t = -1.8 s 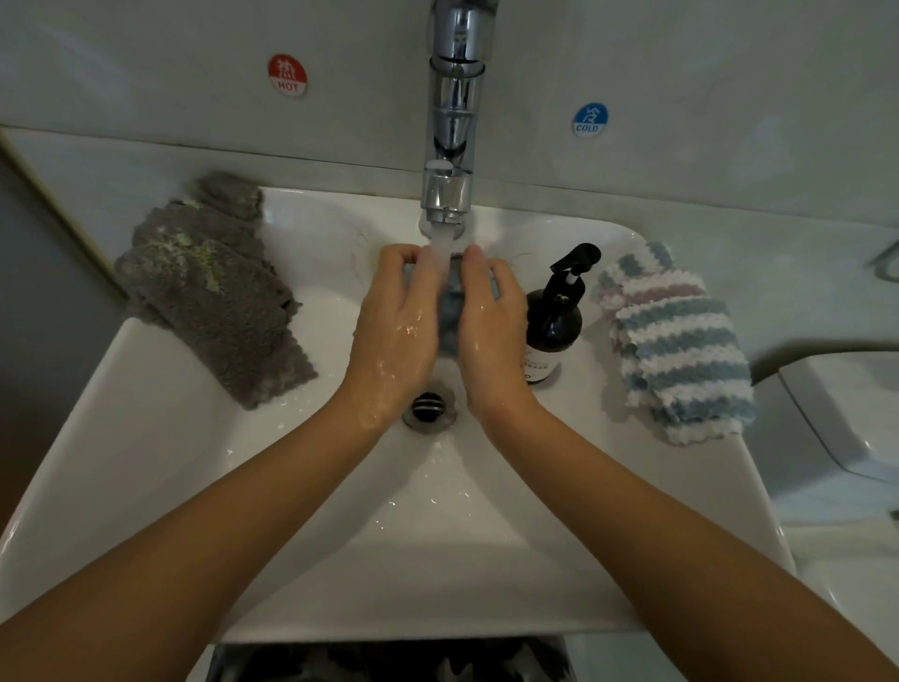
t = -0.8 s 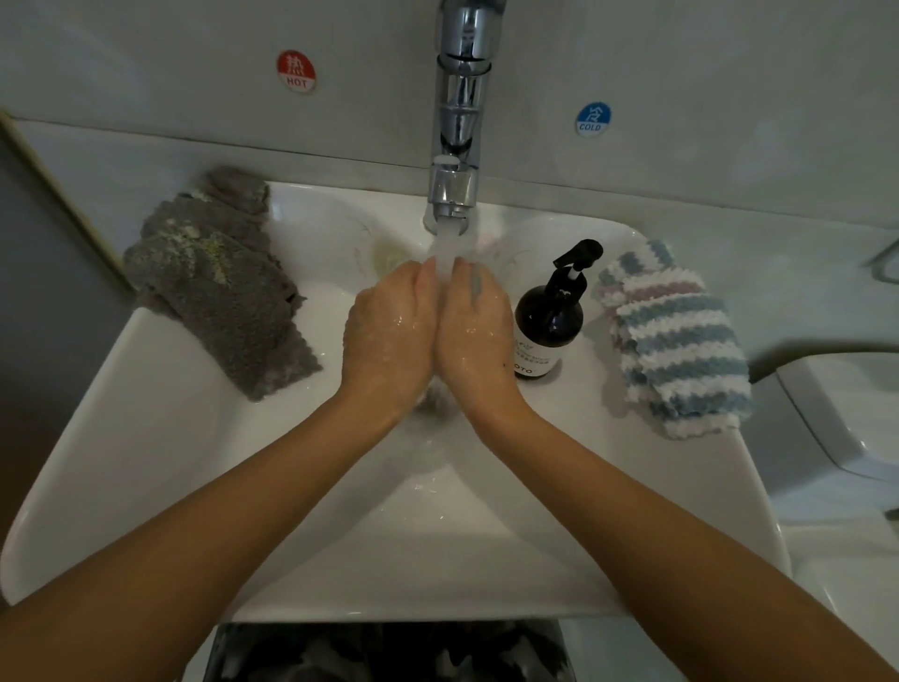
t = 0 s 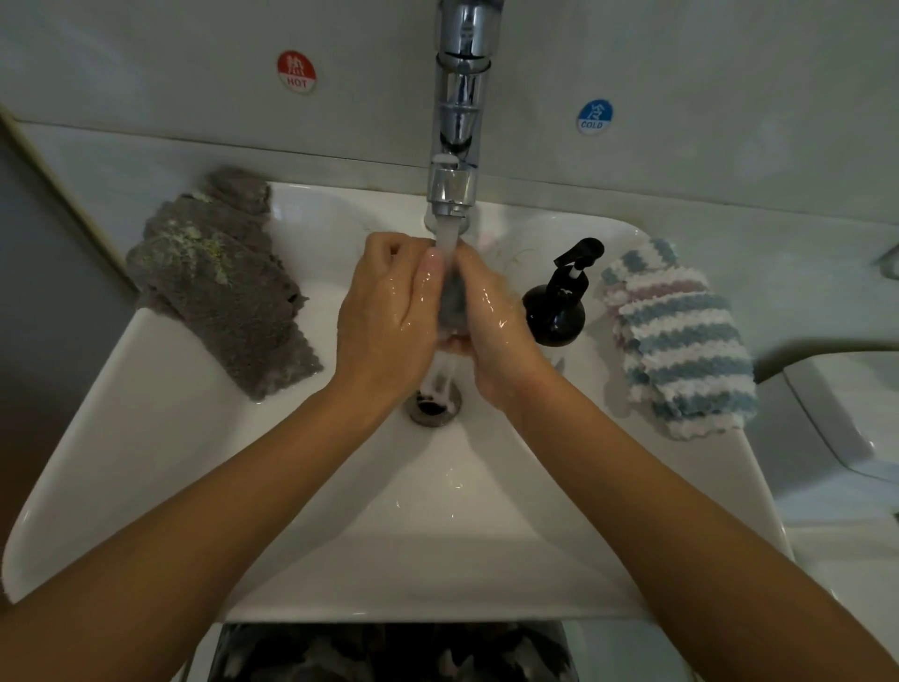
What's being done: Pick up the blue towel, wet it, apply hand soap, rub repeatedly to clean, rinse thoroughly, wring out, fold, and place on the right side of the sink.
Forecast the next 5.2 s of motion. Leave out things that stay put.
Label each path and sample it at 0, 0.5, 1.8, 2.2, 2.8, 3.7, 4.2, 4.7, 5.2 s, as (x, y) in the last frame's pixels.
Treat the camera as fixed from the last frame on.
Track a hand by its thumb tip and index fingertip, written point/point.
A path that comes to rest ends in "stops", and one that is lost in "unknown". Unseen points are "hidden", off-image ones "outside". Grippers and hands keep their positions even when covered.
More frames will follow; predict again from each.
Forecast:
blue towel: (451, 301) (448, 283) (423, 286) hidden hidden (447, 339) (429, 353) (433, 351) (425, 341)
left hand: (434, 246)/(441, 253) (421, 246)/(428, 242) (450, 264)/(438, 279) (433, 244)/(453, 276) (427, 254)/(449, 313) (421, 261)/(419, 313) (407, 252)/(411, 287) (413, 251)/(413, 291) (407, 244)/(418, 288)
right hand: (444, 246)/(419, 269) (477, 262)/(478, 233) (455, 249)/(422, 274) (448, 242)/(433, 283) (437, 284)/(419, 300) (506, 99)/outside (513, 123)/(542, 18) (497, 116)/(475, 9) (441, 283)/(446, 261)

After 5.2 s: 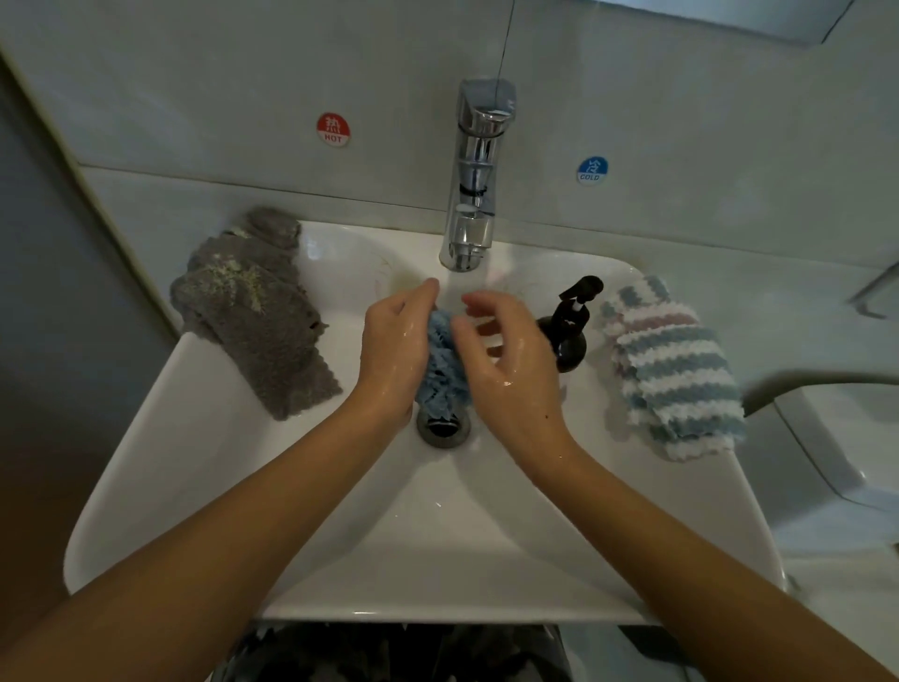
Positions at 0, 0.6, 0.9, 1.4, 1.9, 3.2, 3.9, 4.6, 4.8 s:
blue towel: (442, 366) (451, 345) (469, 342) (441, 328) (440, 334) (445, 333) (465, 338) (459, 319) (457, 321)
left hand: (429, 279)/(438, 319) (425, 252)/(427, 295) (448, 287)/(419, 267) (465, 291)/(464, 330) (457, 304)/(465, 346) (459, 302)/(475, 356) (453, 274)/(493, 328) (479, 292)/(481, 325) (479, 289)/(489, 339)
right hand: (460, 314)/(462, 294) (434, 359)/(443, 300) (473, 317)/(471, 302) (463, 294)/(442, 323) (466, 306)/(451, 329) (476, 317)/(475, 347) (482, 291)/(479, 295) (500, 274)/(475, 317) (494, 286)/(478, 332)

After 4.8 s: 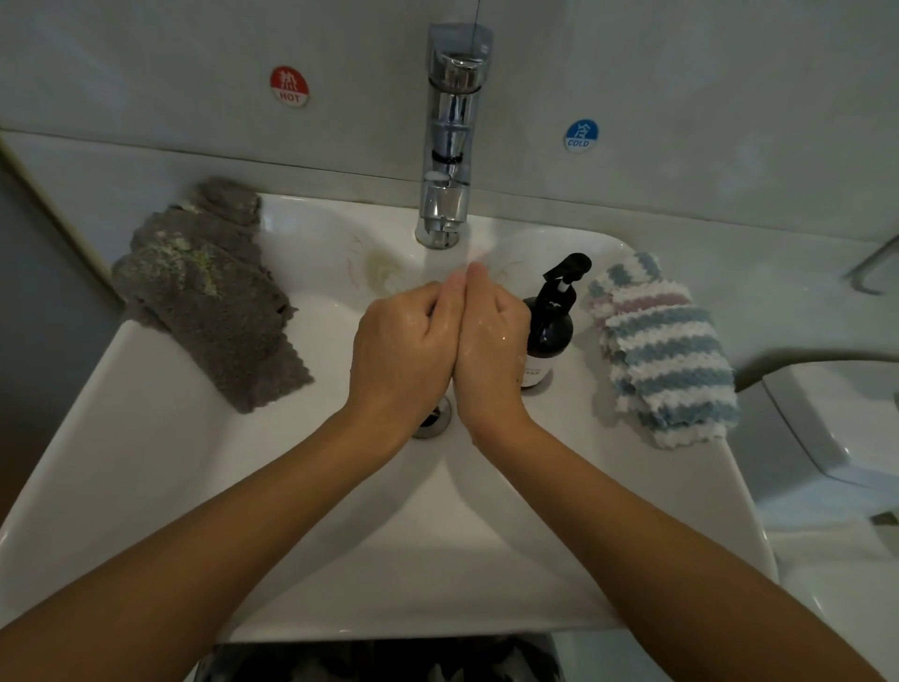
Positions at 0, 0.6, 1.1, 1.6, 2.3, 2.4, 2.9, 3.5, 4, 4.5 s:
blue towel: (431, 305) (425, 313) (419, 320) (425, 219) (429, 186) (425, 198) (492, 261) (421, 277) (464, 292) (382, 244)
left hand: (453, 268)/(467, 323) (440, 275)/(446, 325) (411, 232)/(422, 260) (403, 129)/(425, 105) outside outside (351, 106)/(370, 54) (476, 98)/(490, 107) outside/(443, 11) outside
right hand: (472, 265)/(453, 317) (456, 270)/(444, 309) (440, 257)/(431, 267) (472, 198)/(467, 155) (579, 154)/(578, 191) (576, 158)/(578, 186) (564, 139)/(571, 99) (473, 196)/(465, 190) (478, 233)/(481, 209) (516, 202)/(532, 235)

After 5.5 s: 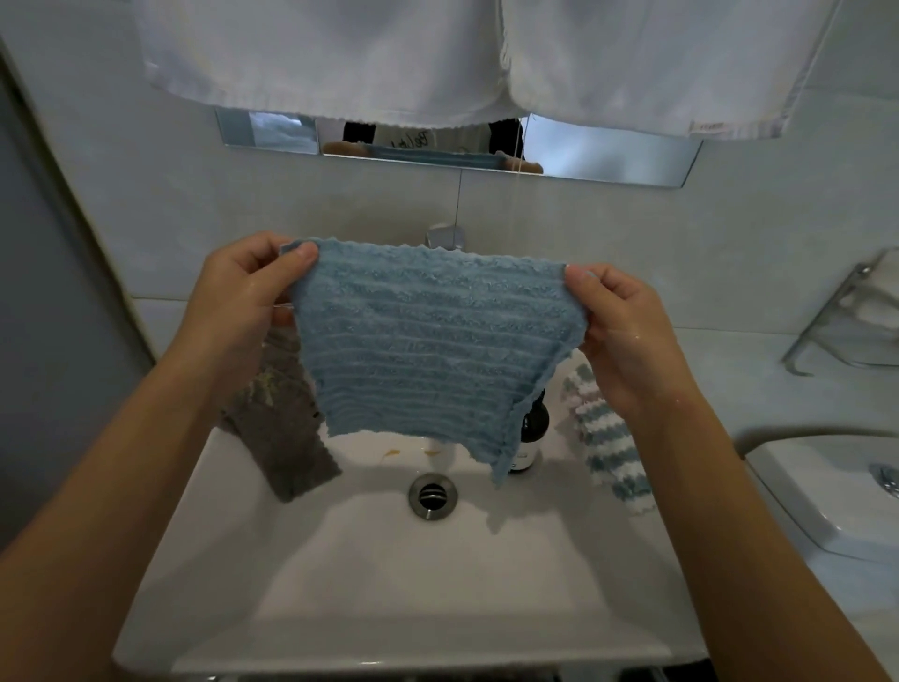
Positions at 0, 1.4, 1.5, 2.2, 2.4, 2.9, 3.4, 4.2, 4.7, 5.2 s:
blue towel: (428, 345) (461, 379) (455, 377) (433, 363) (437, 378) (444, 393) (439, 384) (449, 390) (489, 433) (593, 423)
left hand: (313, 244)/(318, 259) (418, 355)/(425, 356) (408, 339)/(416, 339) (415, 330)/(406, 235) (412, 340)/(402, 237) (413, 345)/(415, 308) (403, 342)/(411, 293) (406, 336)/(401, 333) (465, 345)/(477, 335) (574, 417)/(569, 401)
right hand: (560, 268)/(555, 283) (491, 288)/(479, 273) (499, 283)/(490, 274) (470, 314)/(492, 262) (462, 360)/(474, 269) (470, 338)/(468, 308) (466, 352)/(458, 307) (471, 351)/(476, 348) (497, 365)/(498, 363) (594, 363)/(604, 383)

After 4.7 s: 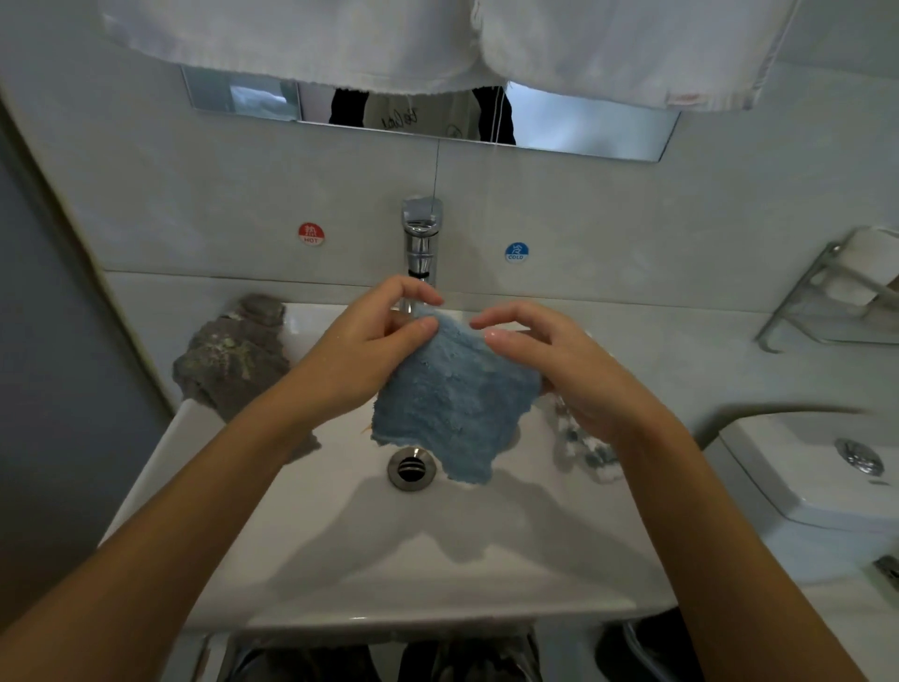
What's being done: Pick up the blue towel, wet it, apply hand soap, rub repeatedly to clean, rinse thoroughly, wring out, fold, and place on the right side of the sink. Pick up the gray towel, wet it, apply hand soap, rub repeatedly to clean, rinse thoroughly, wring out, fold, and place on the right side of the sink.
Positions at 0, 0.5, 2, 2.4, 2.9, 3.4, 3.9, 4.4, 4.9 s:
blue towel: (455, 397) (562, 388) (630, 435) (623, 434) (605, 415) stops
gray stained towel: (233, 370) (233, 370) (233, 370) (233, 370) (233, 370) (259, 392) (252, 374) (390, 394) (409, 405)
left hand: (435, 312)/(447, 302) (541, 383)/(539, 369) (625, 444)/(595, 366) (640, 468)/(592, 376) (433, 431)/(437, 388) (248, 381)/(214, 328) (236, 337)/(219, 318) (381, 364)/(382, 351) (408, 366)/(403, 360)
right hand: (464, 329)/(468, 330) (561, 329)/(570, 349) (638, 408)/(647, 366) (610, 440)/(630, 376) (478, 410)/(470, 371) (366, 413)/(359, 405) (367, 417)/(360, 401) (421, 342)/(414, 336) (433, 290)/(458, 249)

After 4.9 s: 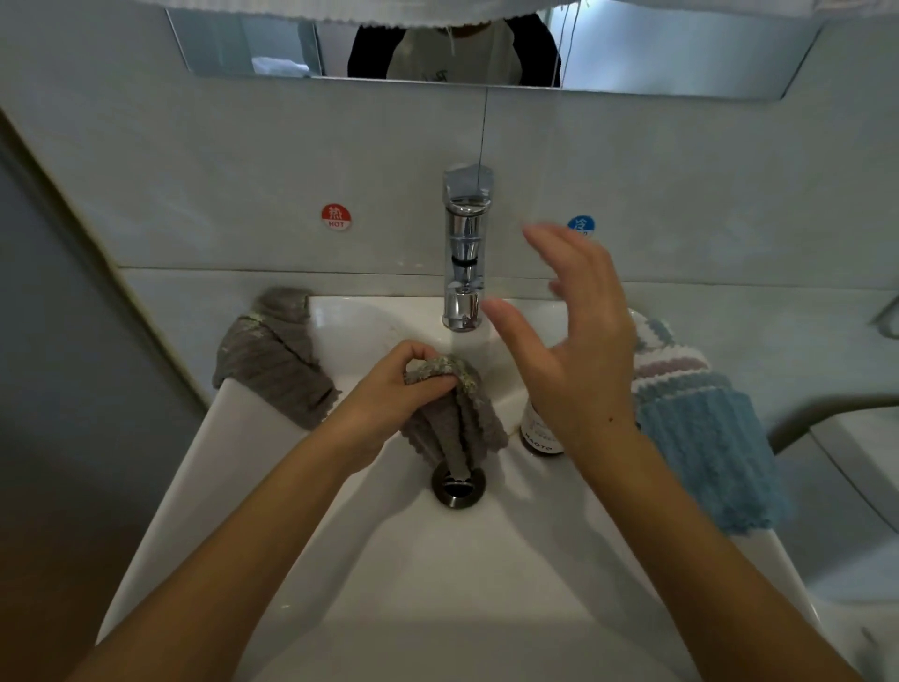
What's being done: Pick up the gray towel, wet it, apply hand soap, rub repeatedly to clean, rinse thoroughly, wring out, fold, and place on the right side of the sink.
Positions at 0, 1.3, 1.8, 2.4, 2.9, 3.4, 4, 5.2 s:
gray stained towel: (454, 409) (462, 398) (466, 419) (489, 423) (538, 413) (543, 416) (541, 419) (462, 416)
left hand: (454, 372)/(448, 366) (468, 359)/(455, 345) (472, 382)/(466, 351) (491, 380)/(492, 353) (552, 380)/(545, 345) (544, 387)/(544, 352) (540, 392)/(540, 357) (450, 401)/(466, 349)
right hand: (491, 289)/(521, 232) (464, 162)/(465, 151) (468, 167)/(467, 155) (576, 276)/(556, 275) (571, 321)/(537, 351) (575, 324)/(538, 352) (575, 324)/(537, 358) (511, 374)/(506, 391)

